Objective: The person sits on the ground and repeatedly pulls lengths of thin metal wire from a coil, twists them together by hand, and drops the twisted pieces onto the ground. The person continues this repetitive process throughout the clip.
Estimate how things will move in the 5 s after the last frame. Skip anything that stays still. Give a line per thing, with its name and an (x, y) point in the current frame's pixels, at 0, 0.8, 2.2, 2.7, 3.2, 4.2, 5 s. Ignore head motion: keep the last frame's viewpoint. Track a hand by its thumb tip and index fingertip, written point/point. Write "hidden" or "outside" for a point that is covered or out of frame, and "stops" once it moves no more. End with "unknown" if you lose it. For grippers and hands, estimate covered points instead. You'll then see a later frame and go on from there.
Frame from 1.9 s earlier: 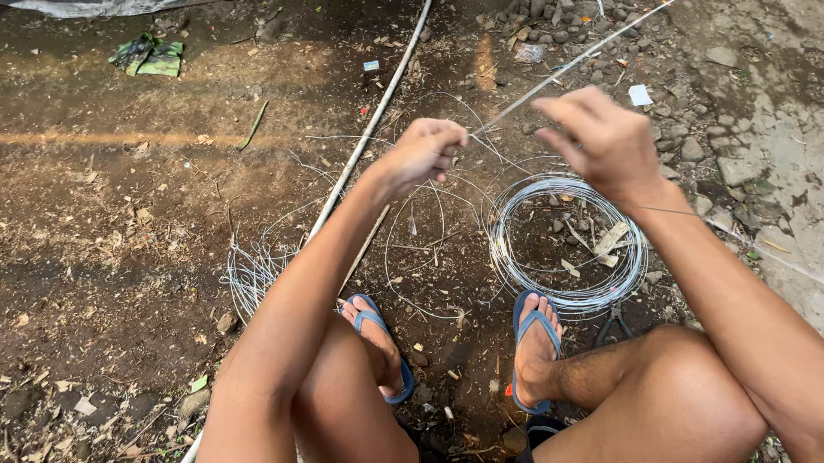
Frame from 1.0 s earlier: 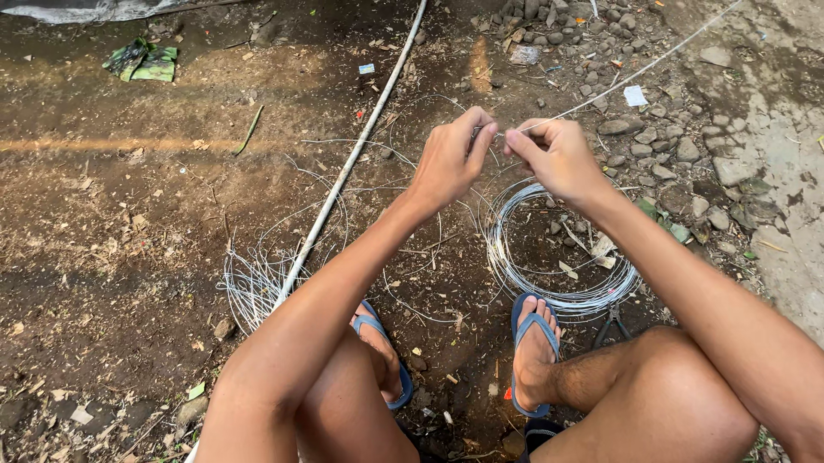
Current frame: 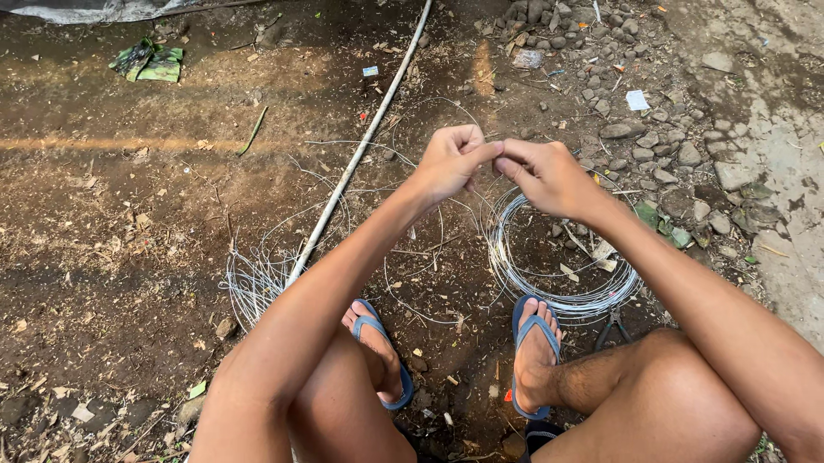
thin metal wire length: (493, 162) (419, 144) (360, 193) (340, 162) (365, 187) hidden hidden
left hand: (500, 143)/(471, 156) (314, 91)/(317, 116) (223, 94)/(261, 108) (152, 114)/(205, 100) (298, 79)/(335, 95) (308, 296)/(295, 282) (359, 267)/(352, 257)
right hand: (502, 166)/(496, 160) (525, 175)/(512, 181) (434, 215)/(427, 215) (416, 211)/(420, 223) (409, 211)/(396, 195) (457, 233)/(441, 205) (508, 232)/(502, 209)

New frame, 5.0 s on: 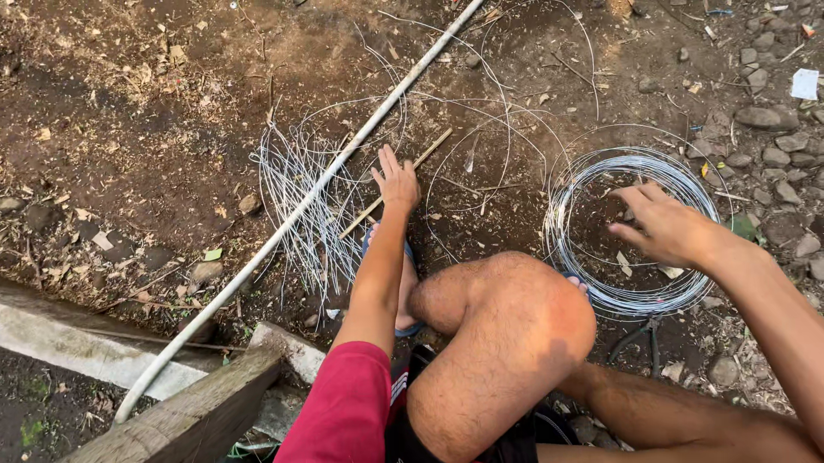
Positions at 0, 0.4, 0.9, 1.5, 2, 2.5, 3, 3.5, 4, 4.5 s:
thin metal wire length: hidden hidden hidden (587, 189) (608, 201) (610, 247) (617, 224) (626, 228) (669, 166) (603, 205)
left hand: (411, 183)/(406, 168) (398, 184)/(398, 181) (394, 165)/(403, 152) (592, 158)/(588, 140) (571, 154)/(577, 145) (543, 69)/(502, 57) (540, 139)/(588, 130) (661, 165)/(622, 187) (621, 45)/(619, 53) outside/(428, 20)
right hand: (612, 230)/(616, 194) (606, 232)/(610, 198) (619, 224)/(626, 193) (696, 115)/(627, 117) outside outside outside outside outside outside

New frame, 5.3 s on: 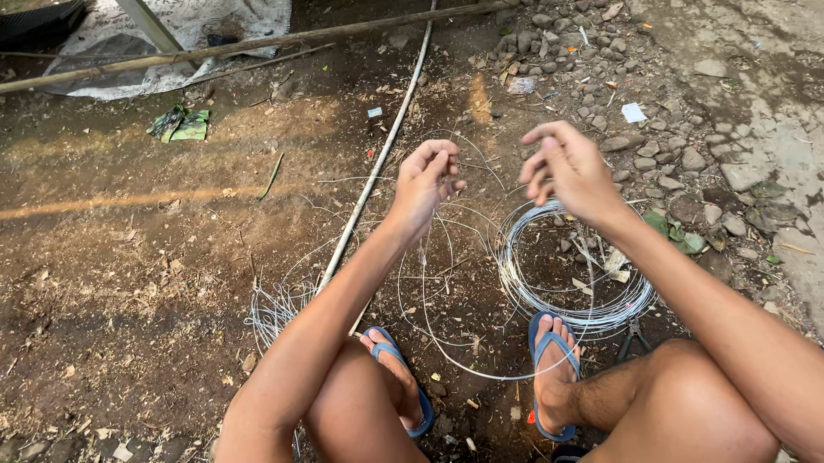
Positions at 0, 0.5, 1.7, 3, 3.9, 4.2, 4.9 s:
thin metal wire length: (505, 377) (478, 376) (471, 162) (469, 159) (469, 164) (478, 170) (486, 159)
left hand: (446, 152)/(457, 152) (474, 149)/(482, 149) (457, 140)/(462, 140) (460, 144)/(453, 131) (459, 143)/(451, 131) (472, 149)/(467, 134) (483, 153)/(495, 175)
right hand: (545, 140)/(524, 146) (497, 155)/(486, 159) (480, 177)/(468, 157) (481, 176)/(472, 158) (479, 174)/(476, 175) (483, 169)/(475, 168) (487, 144)/(482, 138)

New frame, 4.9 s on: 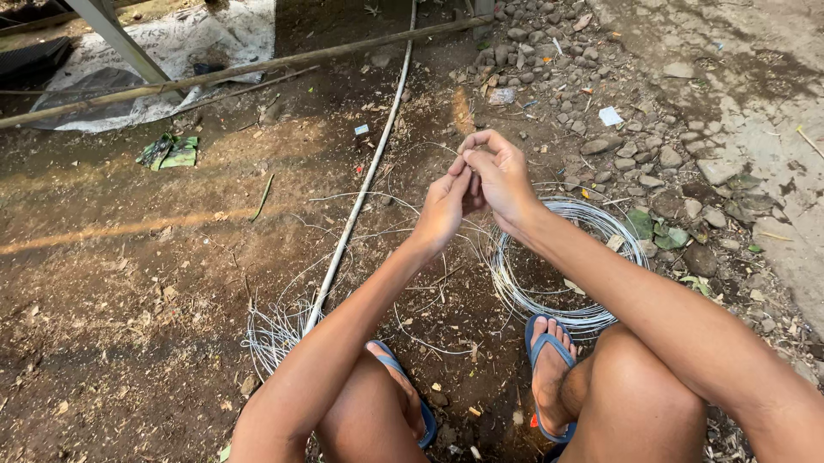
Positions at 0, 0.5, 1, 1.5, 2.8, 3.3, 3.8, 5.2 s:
thin metal wire length: (469, 170) (501, 181) (521, 169) (529, 173) (473, 177) (456, 176) stops
left hand: (465, 164)/(478, 185) (484, 201)/(476, 224) (458, 207)/(441, 229) (462, 209)/(446, 228) (458, 197)/(448, 204) (443, 177)/(443, 193) (438, 177)/(445, 192) (453, 181)/(454, 193)
right hand: (469, 155)/(463, 149) (532, 124)/(532, 116) (600, 103)/(605, 97) (627, 103)/(635, 97) (479, 183)/(471, 165) (463, 177)/(462, 179) (459, 183)/(459, 178) (464, 174)/(464, 177)

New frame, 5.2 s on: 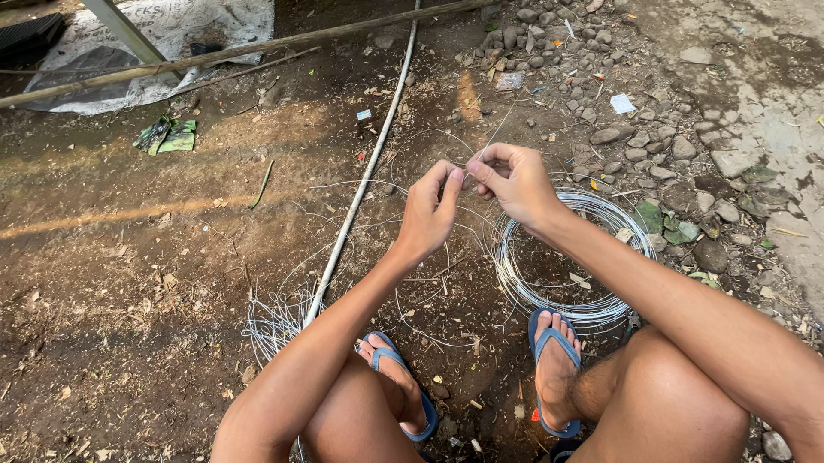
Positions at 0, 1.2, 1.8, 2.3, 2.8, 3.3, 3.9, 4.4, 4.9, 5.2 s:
thin metal wire length: (465, 168) (458, 175) (463, 182) (465, 184) (463, 191) (470, 196) (463, 191) (467, 193) (459, 184) (464, 191)
left hand: (458, 173)/(459, 186) (452, 173)/(446, 178) (455, 184)/(450, 192) (456, 183)/(453, 203) (456, 184)/(452, 204) (464, 192)/(464, 206) (452, 191)/(453, 207) (457, 194)/(455, 213) (450, 186)/(448, 203) (458, 190)/(454, 207)
right hand: (470, 166)/(470, 169) (464, 181)/(469, 164) (472, 178)/(471, 174) (477, 187)/(477, 174) (486, 189)/(473, 179) (473, 203)/(471, 196) (523, 141)/(516, 190) (549, 146)/(559, 179) (542, 147)/(543, 163) (485, 191)/(473, 177)

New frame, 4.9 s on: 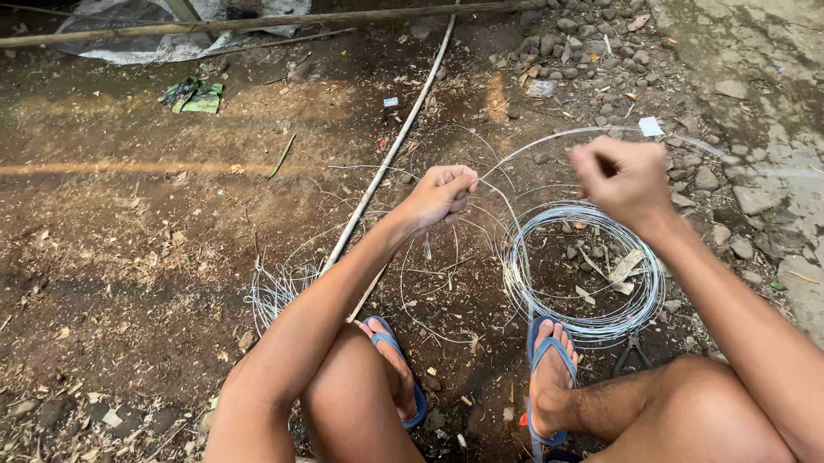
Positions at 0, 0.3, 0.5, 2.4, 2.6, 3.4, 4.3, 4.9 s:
left hand: (476, 178)/(472, 195) (484, 183)/(478, 200) (491, 186)/(489, 200) (495, 183)/(499, 191) (492, 177)/(497, 186) (485, 165)/(482, 183) (481, 177)/(476, 182) (471, 179)/(453, 202)
right hand: (578, 150)/(576, 166) (513, 186)/(504, 170) (511, 188)/(506, 174) unknown

